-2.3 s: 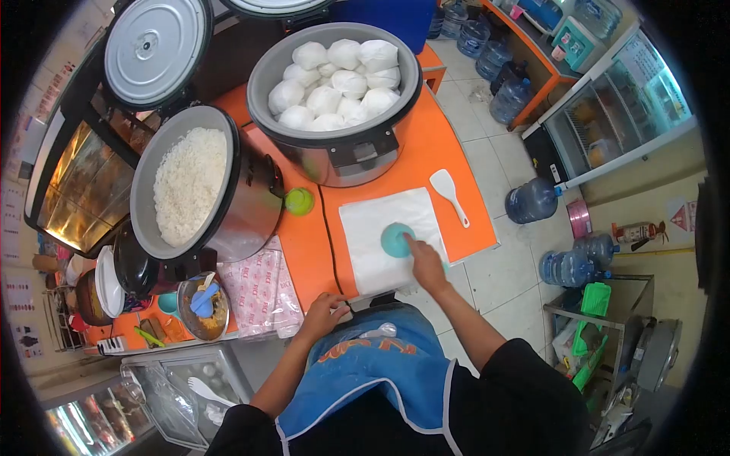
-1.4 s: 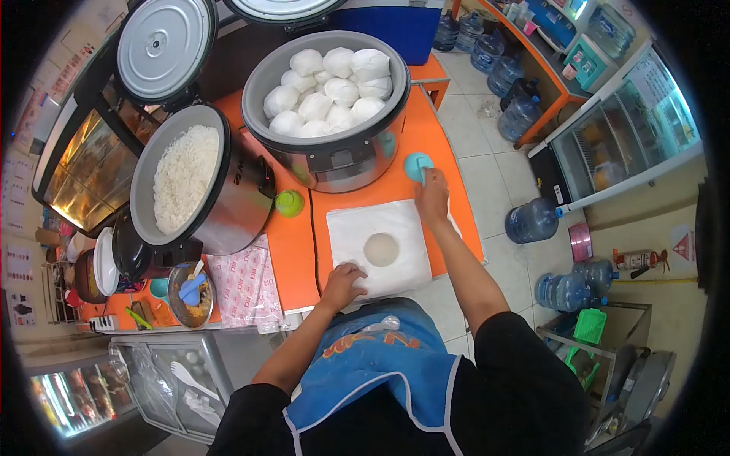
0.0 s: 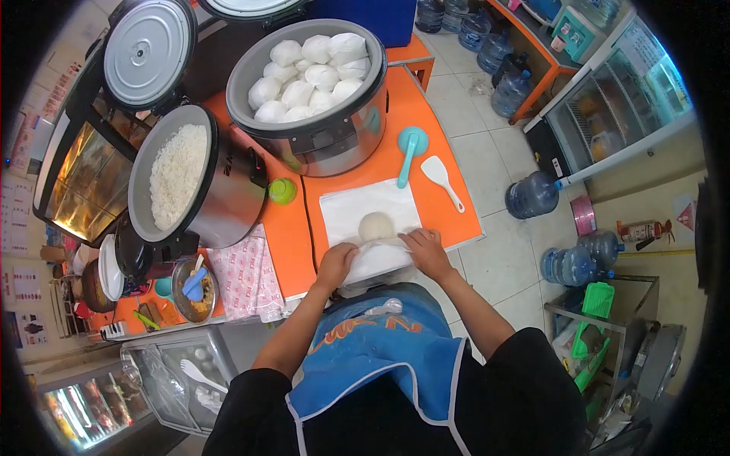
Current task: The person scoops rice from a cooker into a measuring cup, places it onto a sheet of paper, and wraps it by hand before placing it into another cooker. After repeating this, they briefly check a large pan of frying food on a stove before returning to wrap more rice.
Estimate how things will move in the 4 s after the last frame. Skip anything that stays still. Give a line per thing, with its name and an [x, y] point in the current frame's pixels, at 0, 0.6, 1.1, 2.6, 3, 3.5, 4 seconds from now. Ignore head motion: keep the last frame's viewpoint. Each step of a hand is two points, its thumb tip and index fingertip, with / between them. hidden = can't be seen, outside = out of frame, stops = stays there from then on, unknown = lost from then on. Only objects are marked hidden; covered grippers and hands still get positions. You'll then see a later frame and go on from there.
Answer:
white wrapping paper sheet: [372, 228] [373, 234] [375, 231] [376, 226] [378, 239] stops
left hand: [359, 253]/[357, 247] [351, 267]/[353, 264] [351, 241]/[345, 239] [359, 232]/[360, 226] [361, 245]/[362, 244] [368, 240]/[372, 233] [377, 243]/[380, 240]
right hand: [405, 253]/[402, 234] [414, 256]/[414, 253] [407, 231]/[413, 228] [402, 219]/[395, 219] [411, 238]/[401, 235] [397, 261]/[386, 250] [391, 256]/[384, 242]

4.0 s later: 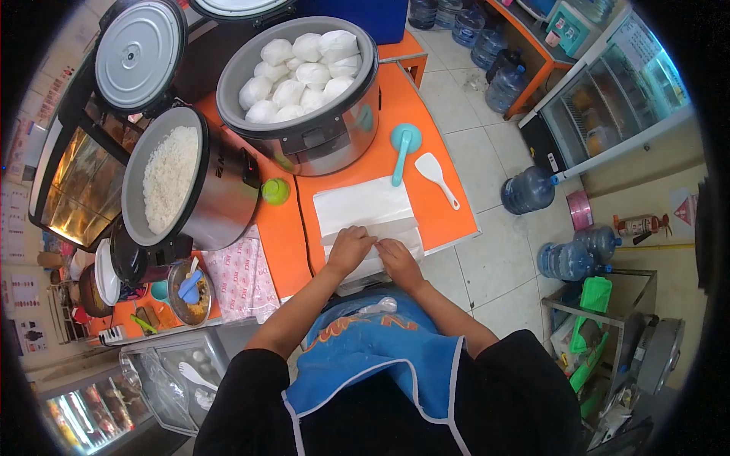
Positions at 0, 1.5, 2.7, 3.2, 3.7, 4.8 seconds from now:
white wrapping paper sheet: [378, 237] [373, 244] [375, 243] [374, 249] [372, 250] [245, 63]
molded rice ball: hidden [374, 242] [375, 243] [374, 249] [373, 250] [251, 64]
left hand: [371, 242]/[375, 239] [357, 258]/[357, 244] [359, 249]/[369, 227] [362, 259]/[366, 240] [352, 251]/[365, 230] [278, 260]/[280, 237]
right hand: [386, 255]/[379, 241] [401, 251]/[395, 240] [395, 236]/[394, 234] [387, 239]/[386, 233] [378, 222]/[363, 227] [227, 49]/[256, 42]

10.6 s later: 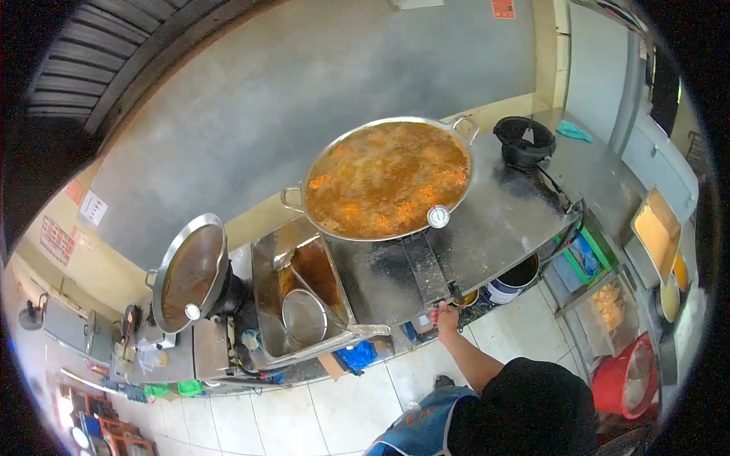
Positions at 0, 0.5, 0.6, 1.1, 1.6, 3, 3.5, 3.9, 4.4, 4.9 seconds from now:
left hand: [337, 436]/[343, 441] [350, 443]/[357, 448] [354, 445]/[361, 450] [356, 447]/[365, 453] [357, 452]/outside outside unknown
right hand: [442, 296]/[434, 306] [443, 295]/[433, 307] [443, 295]/[432, 306] [444, 295]/[433, 305] [445, 294]/[433, 303] [263, 430]/[267, 428] unknown

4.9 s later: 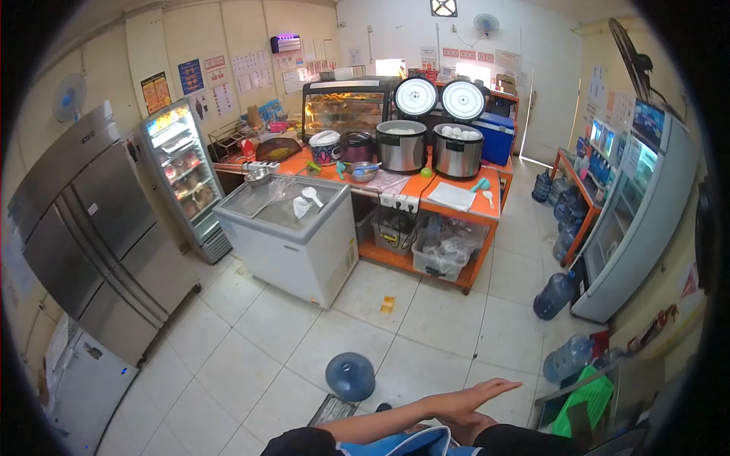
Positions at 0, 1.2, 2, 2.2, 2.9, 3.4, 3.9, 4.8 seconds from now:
teal measuring scoop: [481, 185] [481, 185] [481, 185] [483, 184] [410, 116] [399, 138] [402, 144] [400, 133]
white rice paddle: [488, 196] [488, 196] [494, 195] [477, 192] [462, 183] [432, 147] stops
left hand: [488, 422]/[521, 380] [440, 191]/[445, 189] [460, 181]/[457, 176] [477, 181]/[475, 178] [406, 111]/[403, 112] [394, 131]/[393, 133] [394, 134]/[395, 137] [391, 120]/[392, 124]
right hand: [436, 427]/[440, 426] [452, 202]/[453, 205] [489, 191]/[492, 193] [475, 188]/[478, 188] [460, 179]/[463, 178] [427, 143]/[428, 144] [413, 143]/[424, 140] [413, 141]/[422, 138]

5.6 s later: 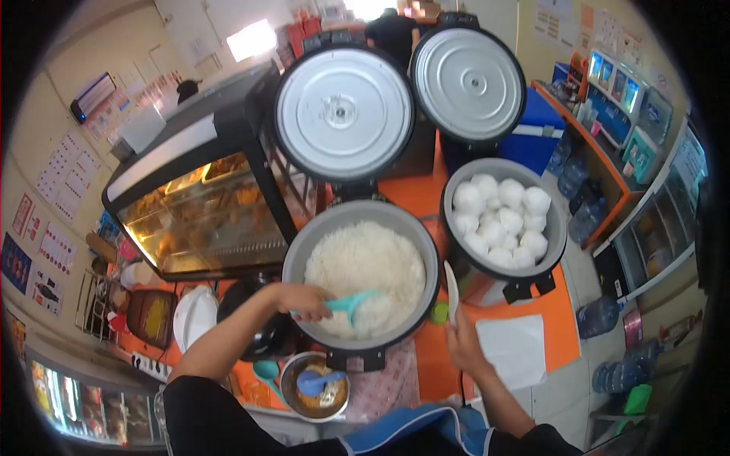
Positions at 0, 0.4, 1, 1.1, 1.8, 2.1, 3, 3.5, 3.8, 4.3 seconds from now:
teal measuring scoop: [357, 306] [347, 282] [331, 285] [332, 285] [322, 292] [331, 328] [529, 351] [544, 333] [553, 311] [555, 312]
white rice paddle: [452, 293] [357, 283] [337, 269] [335, 276] [336, 267] hidden hidden hidden hidden hidden
molded rice ball: hidden hidden [336, 279] [335, 280] [328, 284] [337, 316] [485, 351] [521, 356] stops
left hand: [330, 315]/[339, 314] [345, 319]/[355, 307] [336, 323]/[338, 308] [339, 319]/[339, 310] [327, 333]/[328, 316] [332, 372]/[343, 361] [428, 448]/[427, 440] [504, 384]/[507, 373] [501, 379]/[502, 373] [516, 370]/[515, 362]
right hand: [450, 318]/[456, 291] [405, 316]/[378, 288] [371, 302]/[353, 276] [373, 313]/[353, 284] [369, 293]/[355, 271] [371, 295]/[363, 276] [539, 356]/[541, 340] [552, 337]/[557, 322] [558, 319]/[567, 304] [541, 370]/[540, 364]

